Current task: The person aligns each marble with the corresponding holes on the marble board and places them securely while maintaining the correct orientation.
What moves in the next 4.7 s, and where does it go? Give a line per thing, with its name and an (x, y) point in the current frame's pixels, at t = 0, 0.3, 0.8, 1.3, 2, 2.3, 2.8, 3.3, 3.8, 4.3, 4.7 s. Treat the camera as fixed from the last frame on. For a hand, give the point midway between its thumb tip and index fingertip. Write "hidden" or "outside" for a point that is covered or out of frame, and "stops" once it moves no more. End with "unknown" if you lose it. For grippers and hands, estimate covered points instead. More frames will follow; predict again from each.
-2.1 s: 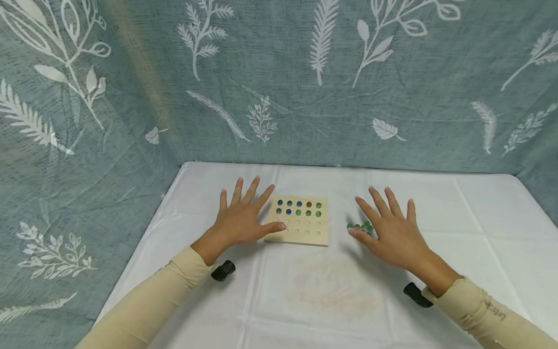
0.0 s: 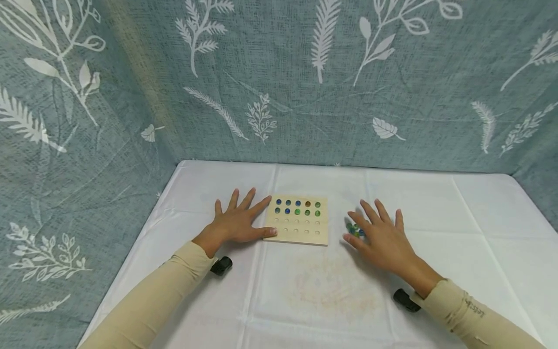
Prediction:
right hand: (334, 222) (334, 223) (334, 224) (333, 223) (331, 216) (325, 216) (314, 216) (307, 214) (301, 213) (290, 211) (286, 212)

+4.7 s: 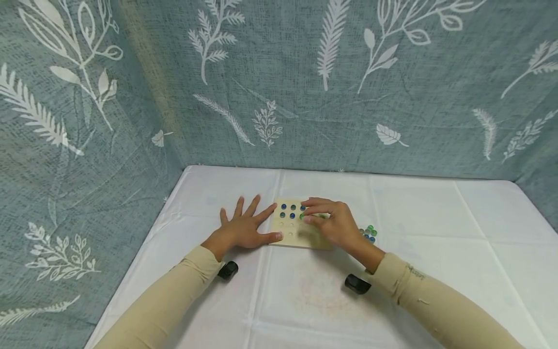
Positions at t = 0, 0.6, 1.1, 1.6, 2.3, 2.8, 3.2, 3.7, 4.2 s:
right hand: (291, 215) (280, 214) (273, 213) (270, 216) (266, 223) (273, 213) (292, 208) (325, 211) (351, 227)

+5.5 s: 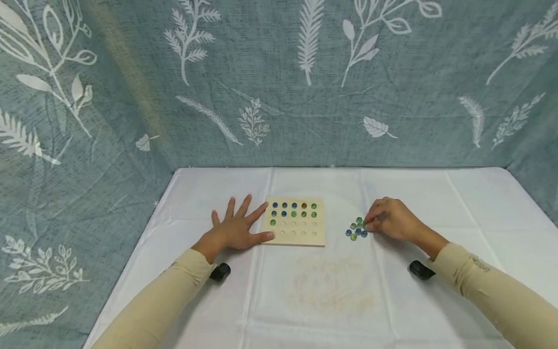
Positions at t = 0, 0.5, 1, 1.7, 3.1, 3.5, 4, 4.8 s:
green glass marble: (365, 224) (366, 223) (359, 218) (344, 219) (316, 222) (308, 221) (300, 219) (291, 220)
right hand: (351, 225) (353, 220) (344, 217) (329, 218) (303, 222) (295, 222) (287, 221) (277, 220)

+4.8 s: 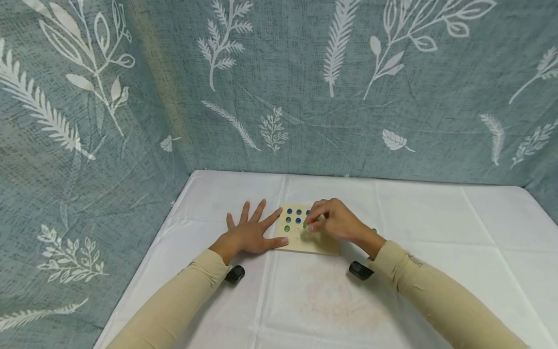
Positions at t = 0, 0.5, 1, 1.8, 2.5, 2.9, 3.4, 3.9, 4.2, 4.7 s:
right hand: (293, 226) (287, 225) (285, 225) (286, 226) (315, 222) (336, 222) (353, 223) (359, 228) stops

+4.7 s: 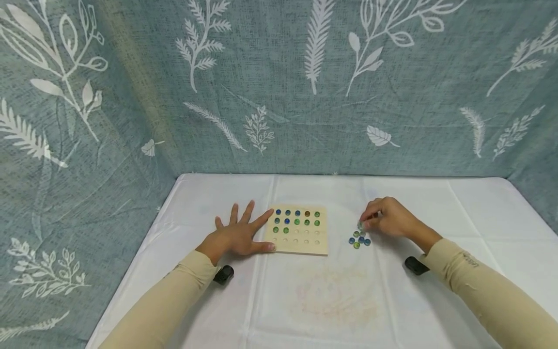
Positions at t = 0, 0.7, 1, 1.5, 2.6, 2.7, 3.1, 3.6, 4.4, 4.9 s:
green glass marble: (360, 226) (350, 221) (342, 222) (331, 221) (309, 223) (307, 222) (303, 224) (298, 226) stops
right hand: (347, 222) (337, 220) (330, 220) (320, 220) (298, 223) (296, 222) (291, 223) (286, 225) stops

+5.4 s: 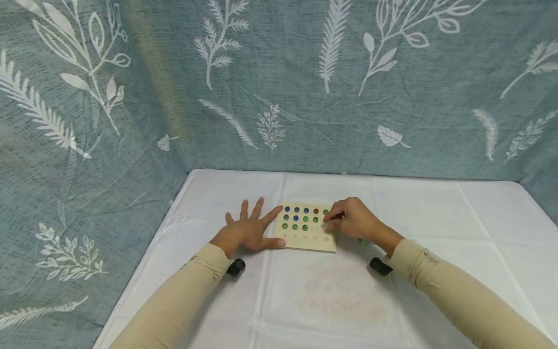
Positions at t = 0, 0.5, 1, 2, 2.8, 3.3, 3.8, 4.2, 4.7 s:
blue glass marble: (376, 240) (376, 240) (376, 240) (377, 241) (373, 234) (366, 232) (359, 229) (353, 229) (348, 230)
right hand: (313, 222) (341, 223) (359, 230) (361, 238) (362, 232) (354, 230) (346, 228) (340, 228) (335, 226)

